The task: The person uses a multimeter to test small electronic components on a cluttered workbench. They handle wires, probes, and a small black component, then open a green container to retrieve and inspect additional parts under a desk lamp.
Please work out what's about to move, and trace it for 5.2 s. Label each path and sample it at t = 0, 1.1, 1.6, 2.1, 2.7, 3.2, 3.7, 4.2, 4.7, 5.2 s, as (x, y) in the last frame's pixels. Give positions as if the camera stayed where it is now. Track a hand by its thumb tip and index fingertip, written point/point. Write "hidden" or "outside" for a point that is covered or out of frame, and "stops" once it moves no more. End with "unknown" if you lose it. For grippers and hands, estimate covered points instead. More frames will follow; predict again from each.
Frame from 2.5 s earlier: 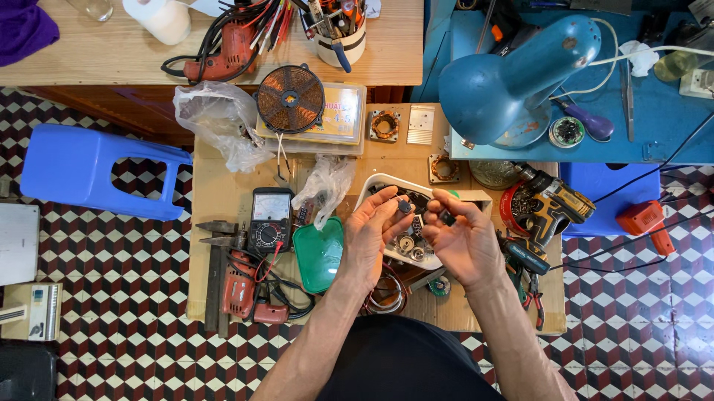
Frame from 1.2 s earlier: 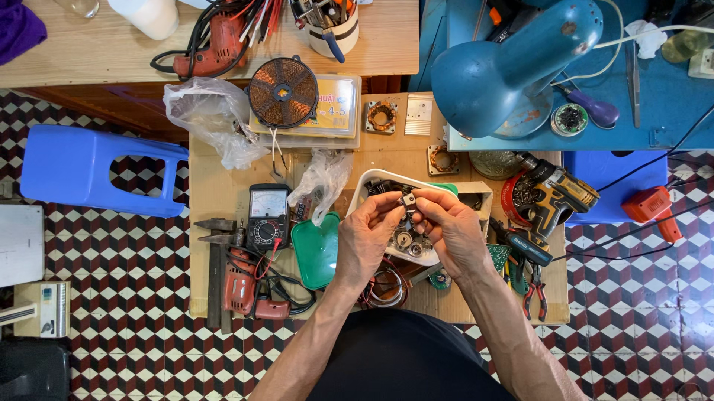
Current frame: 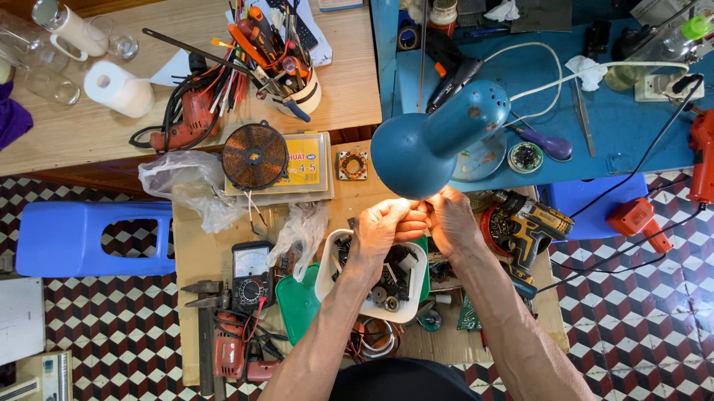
small black electronic component: hidden (407, 197) (406, 199) (407, 201) (407, 199) (400, 249) (393, 301) (299, 303) (306, 294) (301, 289)
left hand: (403, 200)/(418, 207) (405, 199)/(419, 209) (405, 201)/(419, 210) (404, 203)/(419, 212) (404, 206)/(416, 215) (425, 280)/(433, 284) (396, 321)/(406, 327) (301, 318)/(313, 314) (304, 307)/(312, 305) (300, 302)/(314, 300)
right hand: (422, 189)/(423, 191) (420, 184)/(422, 192) (420, 186)/(421, 192) (419, 189)/(421, 196) (417, 193)/(415, 197) (435, 255)/(431, 260) (402, 291)/(399, 305) (339, 285)/(345, 283) (356, 287)/(356, 277) (347, 280)/(351, 277)

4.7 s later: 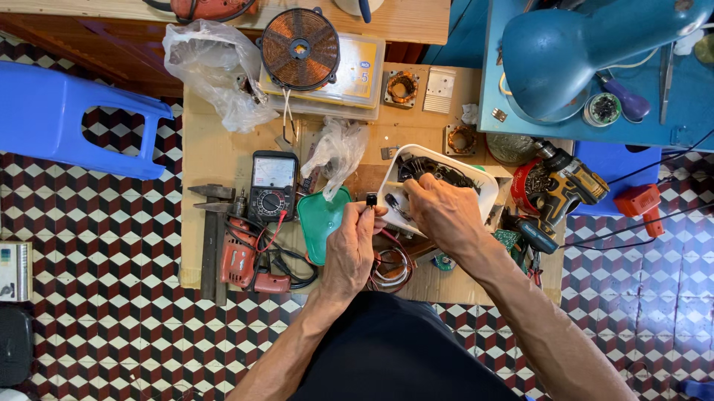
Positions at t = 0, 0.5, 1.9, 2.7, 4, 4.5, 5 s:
small black electronic component: (371, 199) (363, 194) (466, 111) (470, 90) (481, 82) stops
small black electronic component: hidden hidden (488, 125) (490, 101) (496, 97) stops
left hand: (371, 212)/(375, 213) (363, 208)/(374, 209) (471, 127)/(481, 125) (474, 103)/(481, 108) (485, 94)/(487, 94) stops
right hand: (414, 201)/(414, 191) (395, 196)/(398, 194) (496, 138)/(495, 117) (500, 110)/(487, 99) (506, 101)/(494, 97) stops

